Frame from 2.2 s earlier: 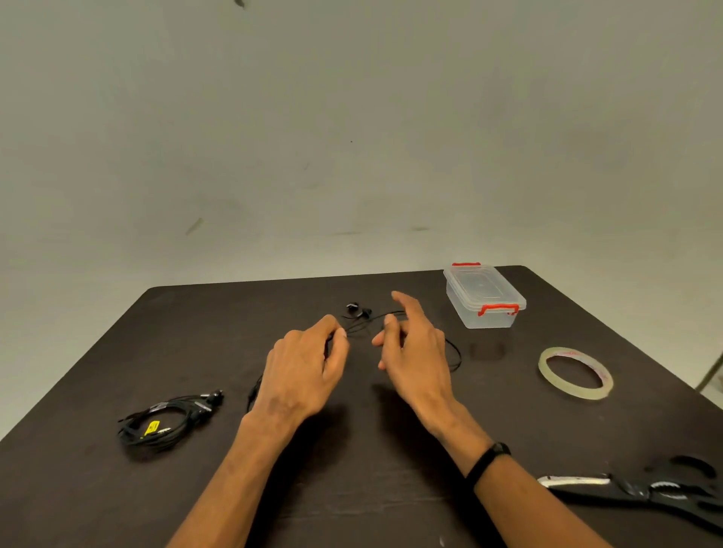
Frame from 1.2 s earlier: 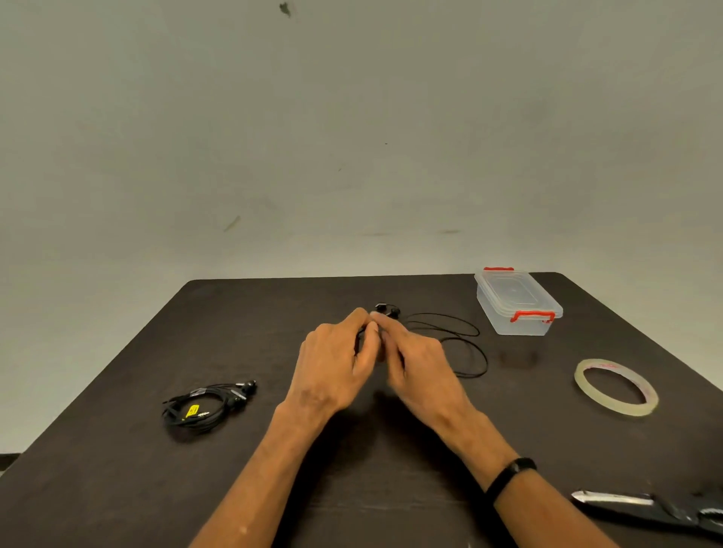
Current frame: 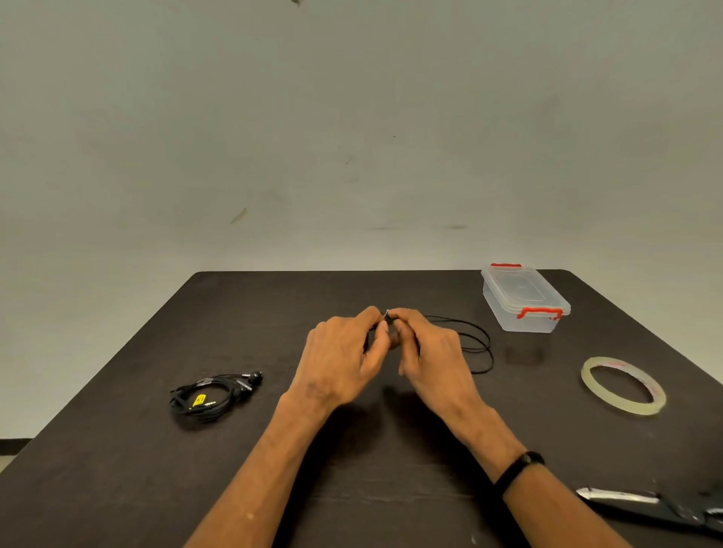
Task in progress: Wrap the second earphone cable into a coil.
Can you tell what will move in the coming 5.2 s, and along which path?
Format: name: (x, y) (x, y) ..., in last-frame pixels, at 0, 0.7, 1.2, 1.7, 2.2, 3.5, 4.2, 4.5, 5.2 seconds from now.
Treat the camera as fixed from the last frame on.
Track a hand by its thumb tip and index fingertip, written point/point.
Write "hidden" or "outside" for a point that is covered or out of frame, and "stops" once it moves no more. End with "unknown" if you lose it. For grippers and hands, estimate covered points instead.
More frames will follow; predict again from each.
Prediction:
black wired earphones: (424, 333) (422, 333) (386, 328) (410, 348) (413, 352) (391, 360) (405, 351) (422, 348) (424, 347)
left hand: (386, 321)/(377, 336) (361, 314)/(358, 333) (348, 321)/(350, 324) (383, 316)/(392, 335) (363, 285)/(391, 343) (383, 303)/(348, 343) (405, 325)/(386, 374) (421, 342)/(388, 383) (388, 318)/(371, 359)
right hand: (401, 323)/(389, 312) (468, 315)/(462, 311) (409, 304)/(410, 322) (409, 316)/(387, 324) (373, 352)/(386, 375) (391, 351)/(373, 359) (460, 288)/(464, 310) (508, 287)/(474, 300) (375, 320)/(367, 368)

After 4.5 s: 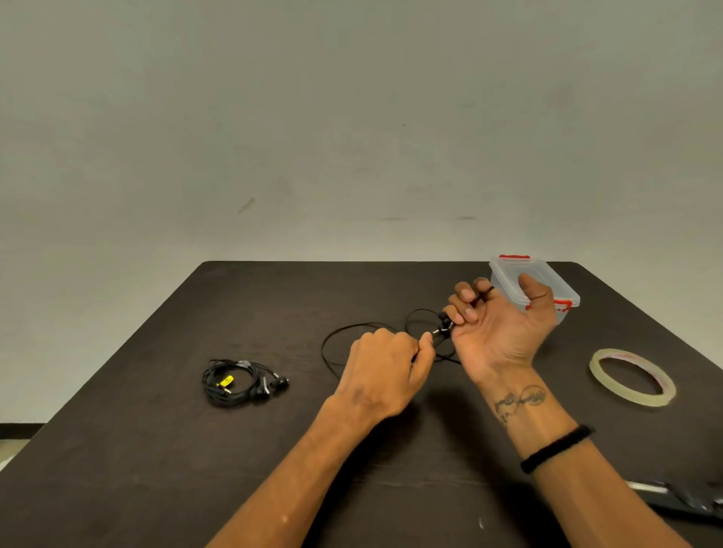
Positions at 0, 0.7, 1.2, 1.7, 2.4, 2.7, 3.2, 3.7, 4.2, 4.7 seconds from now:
black wired earphones: (432, 337) (434, 335) (407, 359) (412, 340) (436, 322) (423, 352) (397, 357) (404, 346) (433, 311) (437, 326)
left hand: (430, 331)/(397, 371) (398, 307)/(380, 348) (378, 286)/(356, 336) (385, 330)/(377, 357) (418, 314)/(389, 359) (413, 303)/(397, 345) (375, 285)/(353, 331) (386, 293)/(391, 342) (408, 325)/(391, 370) (420, 314)/(396, 359)
right hand: (519, 277)/(485, 290) (386, 308)/(377, 356) (397, 287)/(401, 363) (465, 256)/(402, 306) (489, 260)/(423, 285) (425, 281)/(399, 340) (390, 294)/(386, 365) (439, 267)/(389, 330) (521, 255)/(445, 283) (445, 270)/(418, 312)

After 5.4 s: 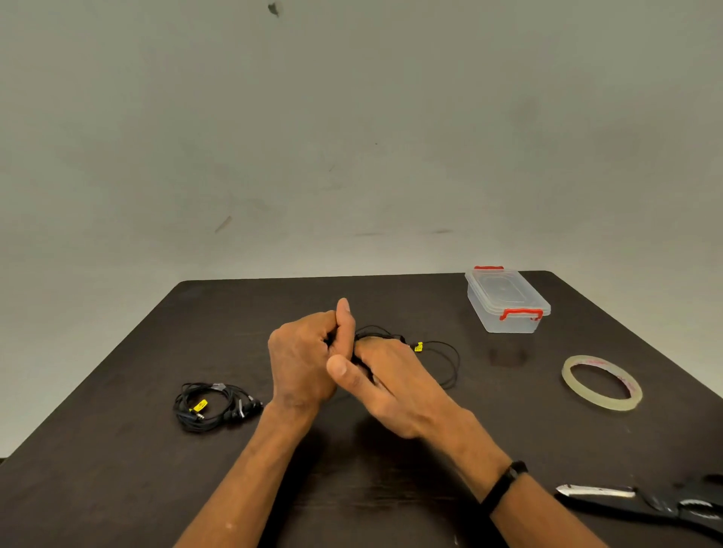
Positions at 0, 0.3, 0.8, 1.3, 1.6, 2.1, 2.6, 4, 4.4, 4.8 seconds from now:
black wired earphones: (390, 339) (364, 369) (379, 344) (399, 329) (396, 341) (406, 333) (370, 360) (374, 374) (381, 356) (387, 349)
left hand: (344, 300)/(330, 352) (341, 297)/(327, 352) (359, 360)/(361, 373) (391, 346)/(361, 383) (388, 356)/(362, 379) (409, 352)/(385, 381) (363, 303)/(339, 342) (364, 306)/(332, 344) (363, 297)/(331, 336) (369, 303)/(400, 335)
right hand: (335, 357)/(369, 383) (385, 296)/(367, 380) (451, 274)/(354, 315) (463, 275)/(380, 295) (405, 295)/(367, 328) (413, 292)/(378, 335) (396, 296)/(364, 384) (372, 310)/(367, 396) (402, 290)/(377, 366) (424, 276)/(420, 345)

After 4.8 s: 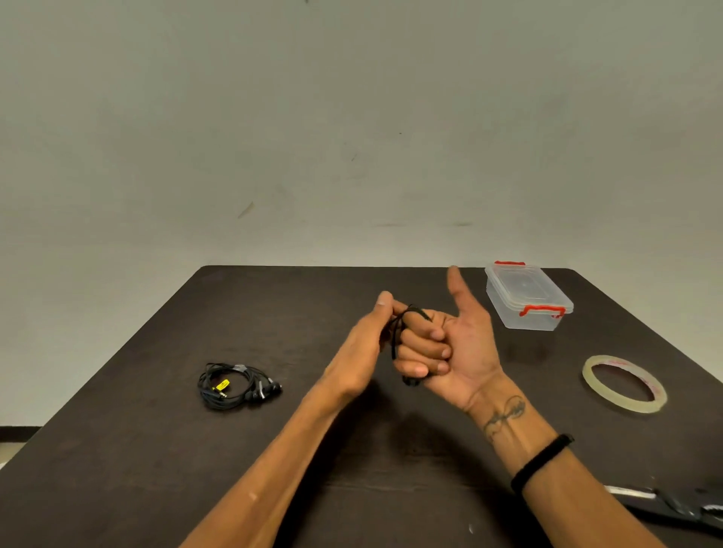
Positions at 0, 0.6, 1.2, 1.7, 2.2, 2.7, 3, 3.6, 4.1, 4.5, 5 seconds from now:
black wired earphones: (407, 339) (417, 339) (375, 327) (358, 322) (373, 334) (383, 343) (379, 368) (395, 339) (405, 342) (388, 337) (401, 334)
left hand: (390, 292)/(419, 326) (409, 303)/(411, 346) (352, 283)/(349, 327) (335, 281)/(331, 323) (361, 288)/(355, 328) (362, 285)/(355, 332) (359, 286)/(330, 325) (400, 324)/(391, 300) (386, 319)/(389, 316) (374, 298)/(371, 323) (370, 337)/(392, 280)
right hand: (447, 267)/(440, 336) (420, 288)/(429, 336) (377, 323)/(375, 323) (398, 318)/(402, 314) (384, 315)/(389, 311) (390, 326)/(393, 316) (382, 344)/(380, 332) (403, 319)/(406, 311) (404, 326)/(406, 321) (389, 332)/(392, 331) (411, 322)/(416, 318)

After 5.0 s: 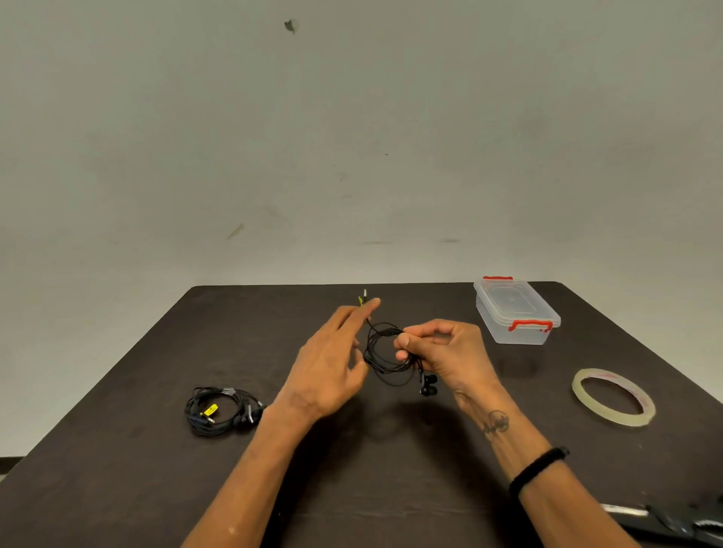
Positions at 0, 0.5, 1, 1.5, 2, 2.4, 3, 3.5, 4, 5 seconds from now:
black wired earphones: (391, 353) (393, 358) (389, 347) (383, 351) (374, 344) (388, 346) (389, 348) (389, 350) (389, 346) (370, 370)
left hand: (360, 356)/(381, 299) (394, 341)/(395, 359) (374, 337)/(372, 322) (378, 334)/(367, 322) (318, 312)/(337, 320) (367, 305)/(363, 309) (349, 328)/(355, 327) (359, 340)/(373, 345) (376, 333)/(388, 332) (352, 358)/(352, 349)
right hand: (400, 340)/(405, 336) (396, 336)/(399, 327) (397, 333)/(402, 326) (390, 340)/(396, 334) (388, 335)/(395, 320) (398, 328)/(402, 321) (397, 331)/(402, 325) (396, 333)/(402, 327) (396, 333)/(403, 325) (383, 367)/(392, 370)

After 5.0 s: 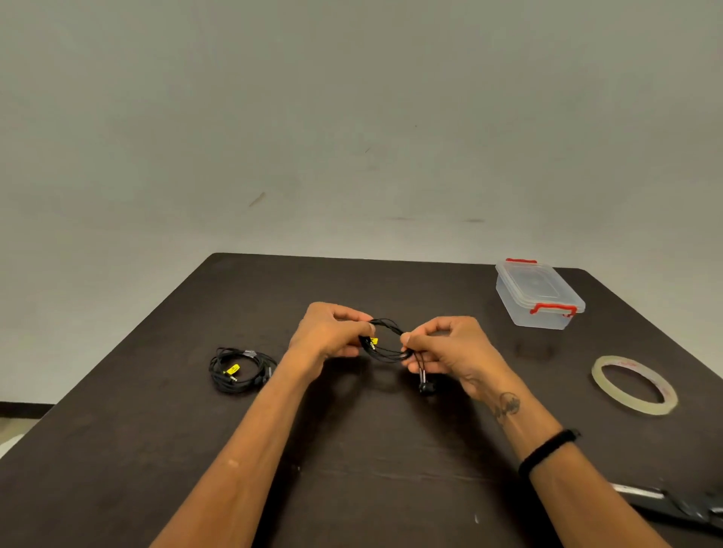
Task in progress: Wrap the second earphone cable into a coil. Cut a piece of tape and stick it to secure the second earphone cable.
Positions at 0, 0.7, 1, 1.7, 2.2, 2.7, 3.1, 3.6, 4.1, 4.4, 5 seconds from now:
black wired earphones: (389, 342) (368, 365) stops
roll of clear tape: (635, 384) (635, 384) (635, 384) (620, 386) (534, 367) (502, 363) (503, 367) (517, 375) (578, 402) (584, 406) (584, 406)
black scissors: (682, 505) (682, 505) (682, 505) (682, 505) (682, 505) (682, 505) (682, 505) (682, 505) (682, 505) (682, 505) (672, 519)
left hand: (372, 330)/(372, 321) (366, 291)/(365, 304) (487, 354)/(475, 359) (547, 400)/(531, 366) (489, 368)/(476, 337) (459, 360)/(467, 340) (468, 364)/(472, 356) (473, 368)/(472, 374) (490, 392)/(491, 400) (509, 396)/(494, 402) (498, 392)/(493, 399)
right hand: (403, 340)/(411, 344) (404, 335)/(412, 348) (468, 363)/(463, 362) (647, 418)/(641, 411) (543, 377)/(540, 375) (507, 400)/(506, 385) (507, 402)/(502, 386) (517, 394)/(511, 376) (551, 429)/(567, 399) outside outside

